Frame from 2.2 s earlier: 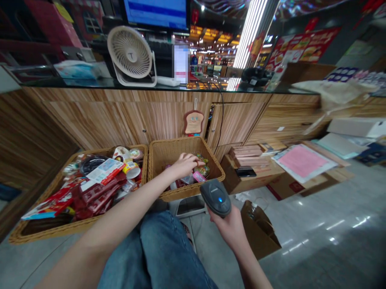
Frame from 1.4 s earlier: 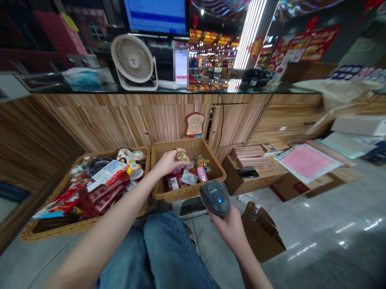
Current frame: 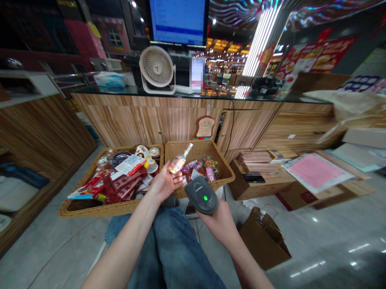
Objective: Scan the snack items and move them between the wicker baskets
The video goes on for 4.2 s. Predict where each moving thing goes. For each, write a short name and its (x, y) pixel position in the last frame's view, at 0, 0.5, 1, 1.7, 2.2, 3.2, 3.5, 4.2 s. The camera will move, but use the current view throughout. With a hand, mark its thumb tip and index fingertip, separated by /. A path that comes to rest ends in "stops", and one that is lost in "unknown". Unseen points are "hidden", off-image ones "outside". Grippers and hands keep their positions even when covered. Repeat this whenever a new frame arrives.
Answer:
dark gray barcode scanner: (201, 196) (204, 196) (210, 193) (229, 191) (229, 192) (203, 197) (206, 197) (212, 195)
clear bottle of colorful candy: (179, 161) (149, 167) (150, 182) stops
white and red snack box: (197, 174) (197, 174) (197, 174) (197, 174) (196, 176) (186, 170) (170, 168) (134, 170)
left hand: (171, 163)/(180, 166) (144, 168)/(142, 172) (145, 171)/(135, 163) (194, 186)/(200, 172) (191, 186)/(193, 170) (180, 180)/(177, 159) (167, 179)/(159, 158) (155, 172)/(150, 156)
right hand: (198, 207)/(199, 207) (200, 206)/(202, 208) (204, 203)/(206, 206) (223, 198)/(226, 206) (223, 200)/(226, 208) (198, 207)/(198, 205) (202, 207)/(203, 207) (206, 205)/(208, 207)

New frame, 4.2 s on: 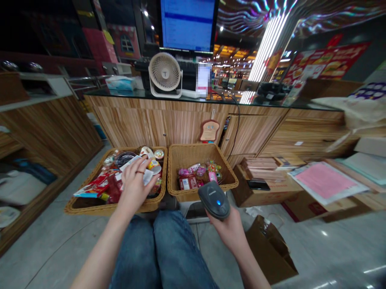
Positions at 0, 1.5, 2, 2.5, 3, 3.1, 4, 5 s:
dark gray barcode scanner: (214, 200) (221, 200) (223, 201) (225, 201) (213, 201) (209, 200) (209, 201) (230, 199)
white and red snack box: (138, 171) (138, 187) stops
pink wrapped candy tube: (185, 172) (185, 172) (196, 166) (192, 166) (186, 167) (185, 169) hidden (101, 172)
left hand: (158, 174)/(154, 158) (192, 176)/(190, 173) (194, 175)/(191, 173) unknown
right hand: (208, 210)/(210, 213) (216, 210)/(220, 216) (217, 210)/(219, 214) (219, 211)/(221, 216) (208, 211)/(209, 212) (206, 212)/(207, 213) (204, 212)/(206, 213) (224, 206)/(227, 214)

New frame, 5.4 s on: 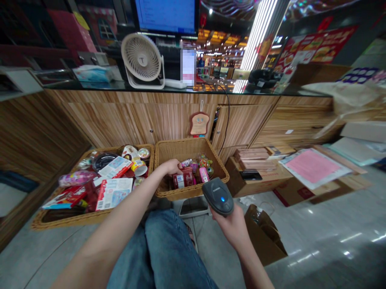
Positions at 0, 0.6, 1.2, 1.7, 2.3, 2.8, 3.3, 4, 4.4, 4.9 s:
dark gray barcode scanner: (218, 197) (203, 201) (198, 201) (209, 198) (217, 197) (217, 198) (207, 199) (194, 202) (195, 203) (200, 202)
dark red snack packet: (183, 178) (182, 160) (132, 159) (112, 166) (109, 168) (109, 168) (109, 168) (109, 168) (109, 168) hidden
dark red snack packet: hidden (184, 182) (184, 182) (184, 182) (184, 182) (184, 177) (158, 160) (161, 169) (142, 170) (106, 165)
left hand: (183, 175)/(180, 171) (175, 163)/(172, 159) (119, 166)/(115, 163) (127, 164)/(120, 154) (190, 183)/(186, 181) (182, 179)/(181, 174) (160, 169)/(161, 164) (162, 179)/(163, 179) (149, 178)/(150, 177) (104, 167)/(97, 163)
right hand: (211, 206)/(215, 212) (198, 212)/(200, 214) (192, 214)/(194, 213) (203, 208)/(207, 214) (211, 207)/(215, 213) (209, 208)/(213, 214) (197, 212)/(200, 216) (187, 214)/(188, 213) (188, 216)/(189, 212) (193, 216)/(195, 215)

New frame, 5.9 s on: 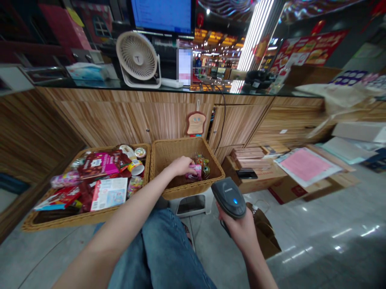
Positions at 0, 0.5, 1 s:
dark gray barcode scanner: (229, 198) (209, 196) (209, 198)
pink candy box: (194, 171) (175, 167) (164, 172)
left hand: (196, 174)/(193, 170) (172, 175)/(169, 164) (160, 182)/(159, 171)
right hand: (219, 207)/(222, 213) (201, 207)/(206, 216) (198, 209)/(204, 220)

